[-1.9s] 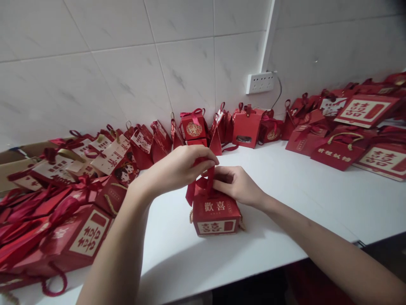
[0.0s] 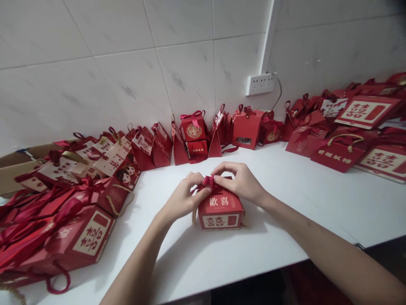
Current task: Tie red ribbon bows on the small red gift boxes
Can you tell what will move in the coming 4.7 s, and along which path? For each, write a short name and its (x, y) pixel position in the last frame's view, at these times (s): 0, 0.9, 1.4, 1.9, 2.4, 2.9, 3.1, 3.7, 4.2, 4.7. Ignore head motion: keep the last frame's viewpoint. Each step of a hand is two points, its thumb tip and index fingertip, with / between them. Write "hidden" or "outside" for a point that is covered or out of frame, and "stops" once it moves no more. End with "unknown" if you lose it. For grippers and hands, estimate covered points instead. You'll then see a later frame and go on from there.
red satin ribbon: (209, 182) (212, 184) (212, 184) (214, 189) (215, 191) (219, 191) stops
left hand: (211, 187)/(209, 194) (209, 178)/(212, 193) (209, 177)/(211, 194) (208, 187)/(198, 193) (204, 193)/(195, 196) (205, 193)/(197, 195) (207, 194)/(199, 196) (207, 195)/(216, 192) (206, 197)/(219, 189) (213, 198)/(225, 184)
right hand: (214, 177)/(211, 177) (215, 180)/(221, 182) (215, 185)/(221, 187) (222, 194)/(226, 194) (230, 199)/(235, 197) (218, 170)/(222, 179) (211, 187)/(216, 188) (220, 169)/(229, 176) (237, 187)/(252, 191) (223, 167)/(226, 164)

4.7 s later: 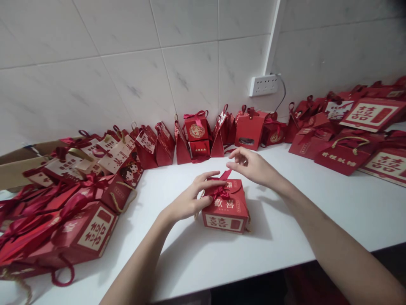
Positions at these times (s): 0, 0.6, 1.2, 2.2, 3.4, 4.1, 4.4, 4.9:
red gift box with gold rope handles: (225, 207) (225, 207) (225, 206) (232, 211) (231, 211) (233, 210) (235, 217) (238, 274)
red satin ribbon: (223, 191) (221, 192) (222, 192) (220, 195) (231, 196) (228, 195) (230, 201) (234, 262)
left hand: (215, 198)/(228, 184) (218, 202)/(227, 183) (214, 198)/(199, 201) (219, 200)/(206, 198) (219, 205)/(230, 184) (222, 207)/(231, 181) (232, 218)/(232, 185) (235, 294)/(196, 236)
right hand: (226, 167)/(228, 164) (235, 202)/(233, 201) (235, 199)/(238, 199) (219, 187)/(224, 187) (230, 175)/(237, 180) (243, 183)/(256, 194) (243, 203)/(249, 210) (257, 250)/(263, 264)

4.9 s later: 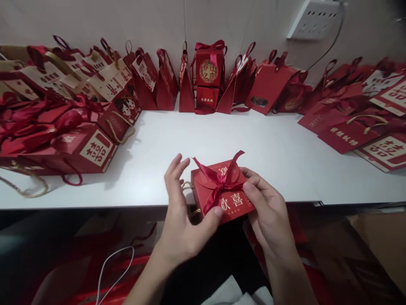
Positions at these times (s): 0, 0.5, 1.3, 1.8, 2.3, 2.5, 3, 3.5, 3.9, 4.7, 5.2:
red gift box with gold rope handles: (222, 193) (223, 191) (225, 191) (229, 191) (230, 193) (230, 193) (227, 190) (229, 191) (229, 193) (231, 192) (227, 191)
red satin ribbon: (221, 185) (222, 183) (224, 186) (233, 190) (236, 191) (235, 189) (233, 188) (234, 186) (233, 183) (233, 177) (230, 181)
left hand: (217, 203)/(191, 163) (204, 198)/(200, 209) (197, 187)/(190, 205) (215, 187)/(226, 180) (222, 183)/(228, 185) (221, 181)/(227, 185) (220, 178)/(226, 183) (219, 178)/(228, 182) (214, 182)/(227, 182) (212, 185)/(239, 170) (214, 182)/(208, 160)
right hand: (242, 181)/(243, 192) (244, 184)/(243, 194) (249, 175)/(246, 179) (273, 228)/(265, 222) (259, 185)/(259, 196) (253, 179)/(257, 191) (251, 208)/(255, 207) (254, 196)/(260, 206) (253, 157)/(258, 164) (245, 126)/(250, 118) (249, 191)/(261, 185)

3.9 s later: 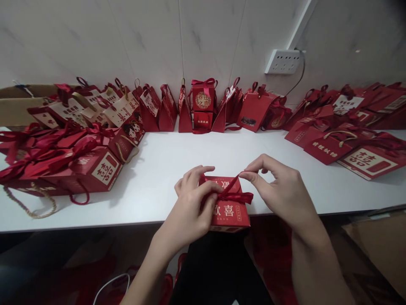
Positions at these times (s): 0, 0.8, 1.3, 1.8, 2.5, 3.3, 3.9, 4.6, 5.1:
red gift box with gold rope handles: (225, 204) (227, 203) (223, 202) (224, 204) (224, 202) (225, 194) (221, 189) (220, 183) (216, 161)
red satin ribbon: (227, 195) (227, 190) (225, 193) (225, 195) (226, 195) (223, 174) (222, 180) (211, 179) (212, 159)
left hand: (211, 195)/(222, 195) (210, 198)/(232, 184) (211, 195)/(205, 175) (207, 188)/(198, 203) (204, 180)/(207, 171) (125, 127)/(122, 129) (208, 183)/(199, 189) (214, 163)/(213, 164) (212, 149)/(213, 152)
right hand: (242, 171)/(247, 178) (234, 146)/(238, 139) (242, 202)/(253, 196) (244, 190)/(249, 202) (243, 221)/(255, 239) (348, 122)/(341, 146) (234, 185)/(241, 193) (221, 166)/(221, 169) (218, 149)/(218, 150)

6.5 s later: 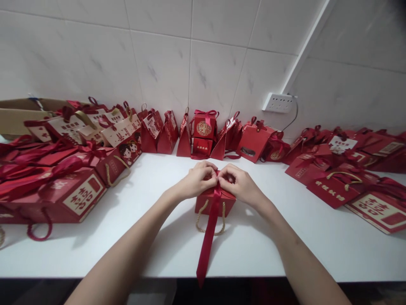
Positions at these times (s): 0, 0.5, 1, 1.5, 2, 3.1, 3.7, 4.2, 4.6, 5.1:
red gift box with gold rope handles: (215, 199) (218, 198) (218, 198) (220, 198) (217, 195) (219, 195) (219, 195) (224, 197) (224, 193) (229, 193)
red satin ribbon: (216, 197) (220, 193) (219, 196) (222, 188) (230, 182) (228, 180) (221, 174) (233, 144) (241, 139) (244, 125)
left hand: (217, 179)/(213, 184) (218, 174)/(215, 180) (221, 180)/(219, 183) (217, 174)/(215, 177) (216, 174)/(214, 176) (207, 156)/(204, 163) (174, 144)/(176, 143) (224, 102)/(225, 112) (223, 102)/(226, 114) (247, 126)/(236, 141)
right hand: (220, 179)/(220, 182) (223, 178)/(226, 182) (223, 181)/(220, 181) (226, 182)/(227, 182) (238, 171)/(243, 179) (282, 153)/(288, 150) (287, 143)/(287, 148) (251, 99)/(247, 107) (257, 91)/(252, 98) (249, 94)/(244, 98)

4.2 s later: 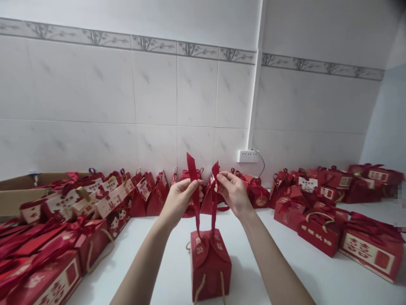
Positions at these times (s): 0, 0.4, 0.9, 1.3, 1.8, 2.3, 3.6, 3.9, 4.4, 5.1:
red gift box with gold rope handles: (211, 264) (209, 259) (209, 260) (208, 261) (207, 260) (206, 260) (202, 266) (204, 267) (206, 268) (208, 265)
red satin ribbon: (213, 208) (216, 204) (214, 197) (210, 193) (202, 199) (203, 199) (205, 201) (205, 232) (208, 248) (206, 246)
left hand: (200, 180)/(204, 182) (200, 179)/(205, 183) (217, 196)/(211, 208) (212, 186)/(202, 207) (202, 181)/(202, 191) (205, 187)/(207, 195) (193, 196)/(193, 197) (165, 218)/(164, 222) (156, 255)/(156, 256) (193, 249)/(182, 263)
right hand: (218, 175)/(218, 177) (218, 174)/(218, 175) (211, 180)/(210, 181) (209, 180)/(211, 171) (202, 206)/(203, 206) (205, 198)/(206, 186) (227, 191)/(232, 182) (262, 227)/(266, 216) (278, 278)/(279, 264) (214, 234)/(219, 243)

